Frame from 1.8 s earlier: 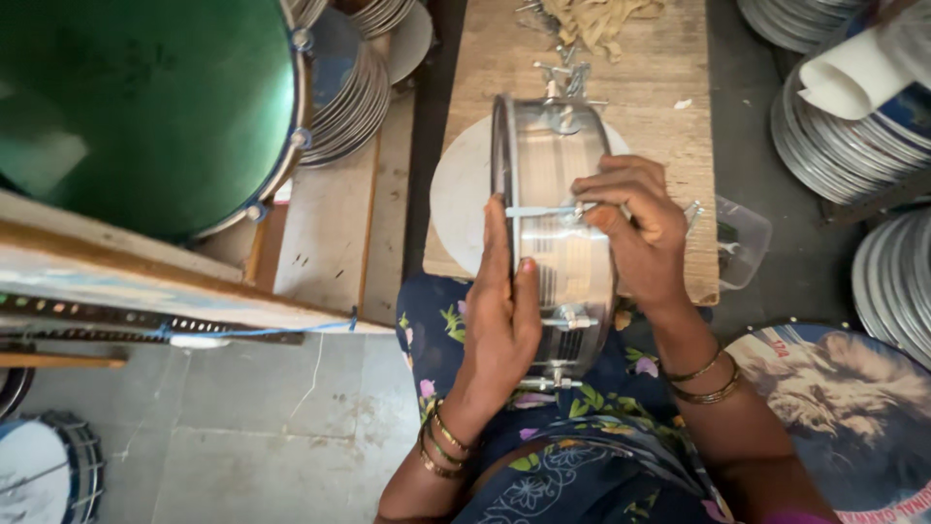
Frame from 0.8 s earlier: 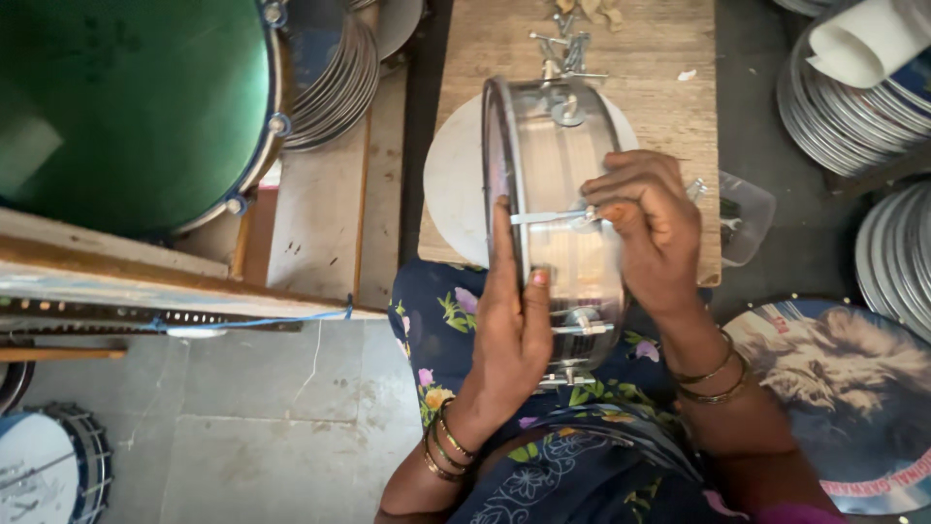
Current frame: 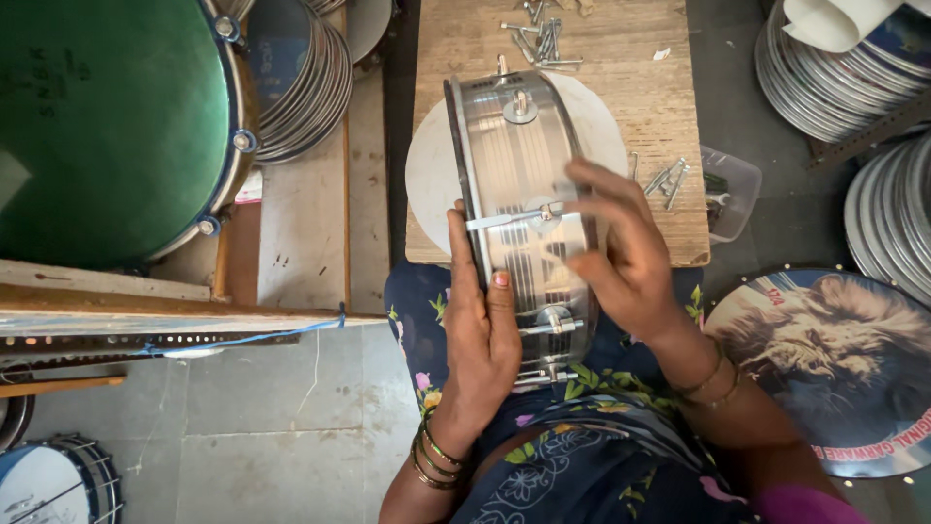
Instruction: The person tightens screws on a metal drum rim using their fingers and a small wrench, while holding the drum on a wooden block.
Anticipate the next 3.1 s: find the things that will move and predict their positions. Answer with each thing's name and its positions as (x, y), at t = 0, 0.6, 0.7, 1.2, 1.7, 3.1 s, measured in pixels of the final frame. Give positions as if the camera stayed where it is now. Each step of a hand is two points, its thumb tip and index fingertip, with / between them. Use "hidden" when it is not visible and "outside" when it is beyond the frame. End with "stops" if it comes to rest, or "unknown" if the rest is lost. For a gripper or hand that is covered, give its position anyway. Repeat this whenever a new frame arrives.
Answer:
steel drum: (524, 221) (516, 219) (519, 222) (508, 239) (443, 257) (474, 193)
dark small wrench: hidden hidden hidden (597, 189) (597, 189) (605, 165)
left hand: (496, 272)/(448, 209) (485, 274)/(430, 218) (485, 274)/(434, 219) (448, 197)/(420, 151) (365, 256)/(358, 218) (419, 284)/(373, 242)
right hand: (568, 256)/(571, 218) (557, 338)/(561, 309) (556, 340)/(563, 310) (559, 378)/(554, 343) (550, 250)/(526, 264) (584, 197)/(585, 191)

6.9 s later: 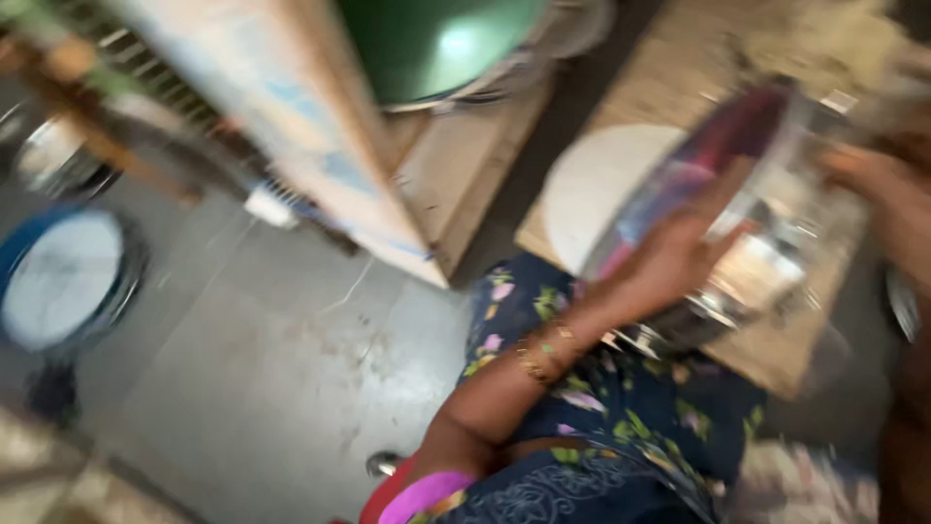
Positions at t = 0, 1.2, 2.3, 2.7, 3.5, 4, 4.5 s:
steel drum: (713, 218) (763, 222) (809, 188) (787, 166) (790, 176) (786, 178) (779, 181)
metal tension hook: hidden (799, 189) (797, 178) (753, 152) (768, 166) (774, 161) (783, 178)
small metal nut: hidden hidden hidden hidden hidden (852, 264) (833, 209)
left hand: (753, 235)/(748, 171) (770, 228)/(766, 171) (753, 198)/(758, 119) (720, 177)/(712, 102) (733, 187)/(724, 111) (739, 185)/(731, 110) (741, 197)/(735, 124)
right hand: (861, 189)/(915, 114) (800, 221)/(783, 150) outside (876, 337)/(886, 333) (817, 321)/(830, 324) (848, 272)/(859, 263) (826, 217)/(844, 196)

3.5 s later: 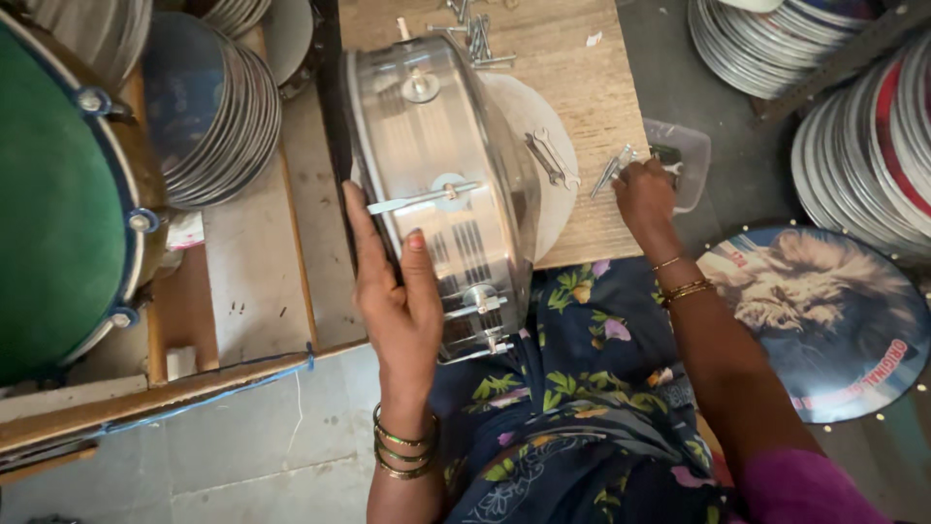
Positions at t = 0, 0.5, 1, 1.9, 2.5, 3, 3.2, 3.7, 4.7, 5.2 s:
metal tension hook: (420, 198) (421, 190) (436, 204) (439, 200) (439, 206) (442, 206) (443, 208) (441, 208) (445, 213) (445, 215)
small metal nut: hidden (578, 162) (497, 187) (500, 183) (499, 190) (495, 197) (494, 199) (496, 198) (496, 204) (493, 209)
left hand: (411, 237)/(344, 187) (414, 230)/(350, 179) (422, 242)/(361, 191) (426, 239)/(367, 186) (425, 243)/(368, 191) stops
right hand: (615, 183)/(624, 179) (581, 171)/(582, 157) (499, 196)/(495, 172) (499, 185)/(497, 172) (496, 189)/(498, 174) (538, 206)/(500, 176) (563, 225)/(508, 171) (553, 228)/(509, 179) (563, 247)/(515, 186) (546, 246)/(513, 182)

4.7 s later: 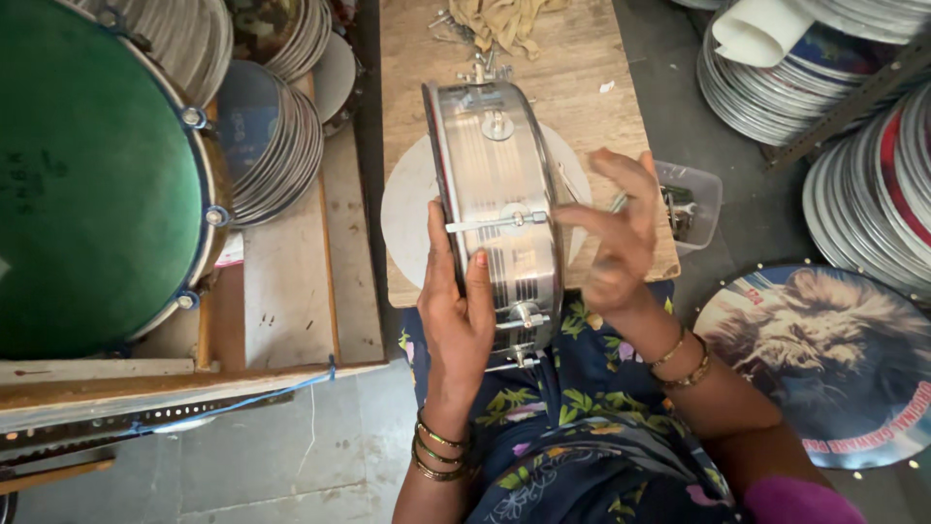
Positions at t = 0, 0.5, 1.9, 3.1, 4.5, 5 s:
left hand: (477, 253)/(428, 200) (474, 255)/(427, 201) (483, 253)/(437, 200) (484, 256)/(438, 222) (487, 257)/(449, 224) (488, 259)/(448, 221)
right hand: (602, 255)/(554, 203) (587, 255)/(552, 199) (545, 224)/(546, 199) (533, 224)/(540, 204) (540, 221)/(542, 210) (536, 228)/(543, 214)

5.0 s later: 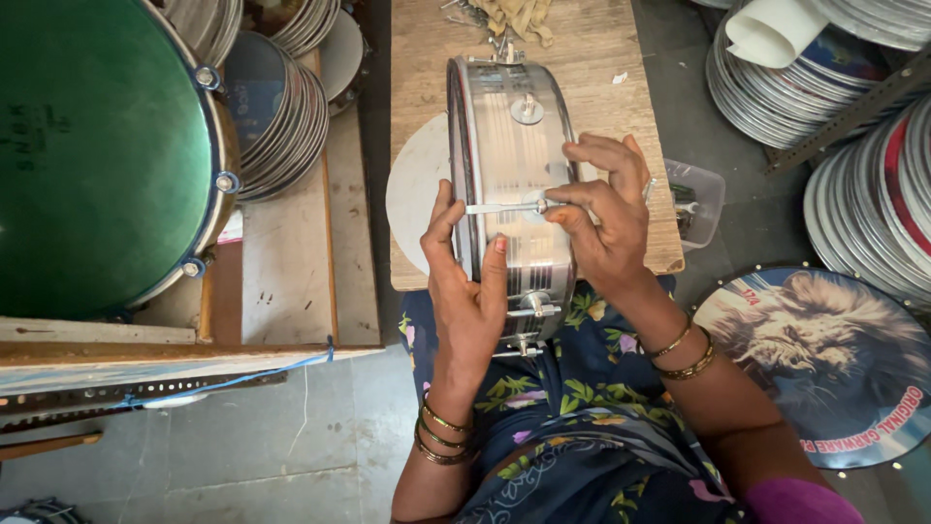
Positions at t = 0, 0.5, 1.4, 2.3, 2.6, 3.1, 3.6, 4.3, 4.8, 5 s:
steel drum: (512, 204) (519, 200) (505, 241) (500, 211) (495, 211) (492, 214) (497, 221) (499, 205) (485, 184) (476, 184)
metal tension hook: (506, 207) (513, 209) (505, 233) (479, 186) (478, 177) (489, 174) (491, 179) (489, 172) (470, 174) (465, 189)
small metal nut: (550, 205) (557, 209) (556, 202) (523, 182) (520, 173) (530, 171) (535, 177) (531, 168) (512, 169) (507, 185)
left hand: (499, 241)/(458, 201) (502, 242)/(464, 203) (502, 269)/(458, 239) (471, 221)/(434, 186) (470, 210)/(432, 178) (475, 207)/(438, 167) (482, 210)/(442, 172) (479, 205)/(440, 165) (462, 211)/(424, 173) (458, 225)/(422, 189)
right hand: (547, 211)/(554, 197) (553, 212)/(560, 202) (568, 213)/(561, 203) (519, 186)/(524, 176) (517, 188)/(522, 164) (525, 177)/(529, 163) (531, 182)/(534, 165) (526, 175)/(529, 153) (514, 177)/(513, 161) (505, 190)/(507, 172)

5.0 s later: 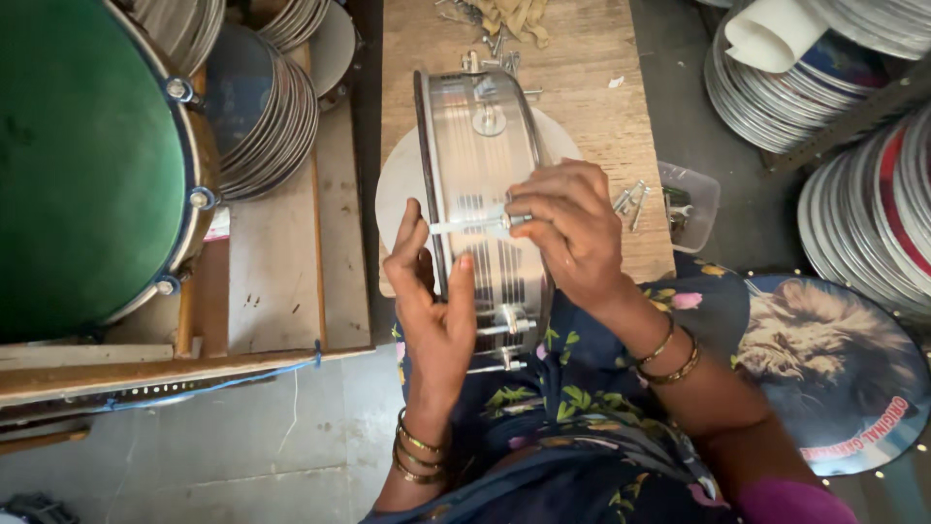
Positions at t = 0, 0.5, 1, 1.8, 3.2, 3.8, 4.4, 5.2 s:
steel drum: (483, 218) (493, 197) (493, 193) (463, 216) (445, 227) (466, 190) (475, 189) (494, 195)
metal tension hook: (471, 224) (474, 234) (473, 230) (423, 305) (467, 368) (495, 341) (508, 337) (512, 337)
left hand: (463, 260)/(427, 223) (466, 265)/(430, 231) (468, 261)/(430, 229) (401, 196)/(387, 161) (403, 299)/(371, 258) (425, 265)/(375, 227) (444, 259)/(394, 214) (470, 255)/(431, 197)
right hand: (513, 225)/(515, 207) (515, 243)/(519, 223) (514, 233)/(517, 214) (565, 239)/(555, 229) (526, 199)/(513, 195) (637, 211)/(649, 208) (652, 208)/(660, 205) (707, 215)/(718, 209)

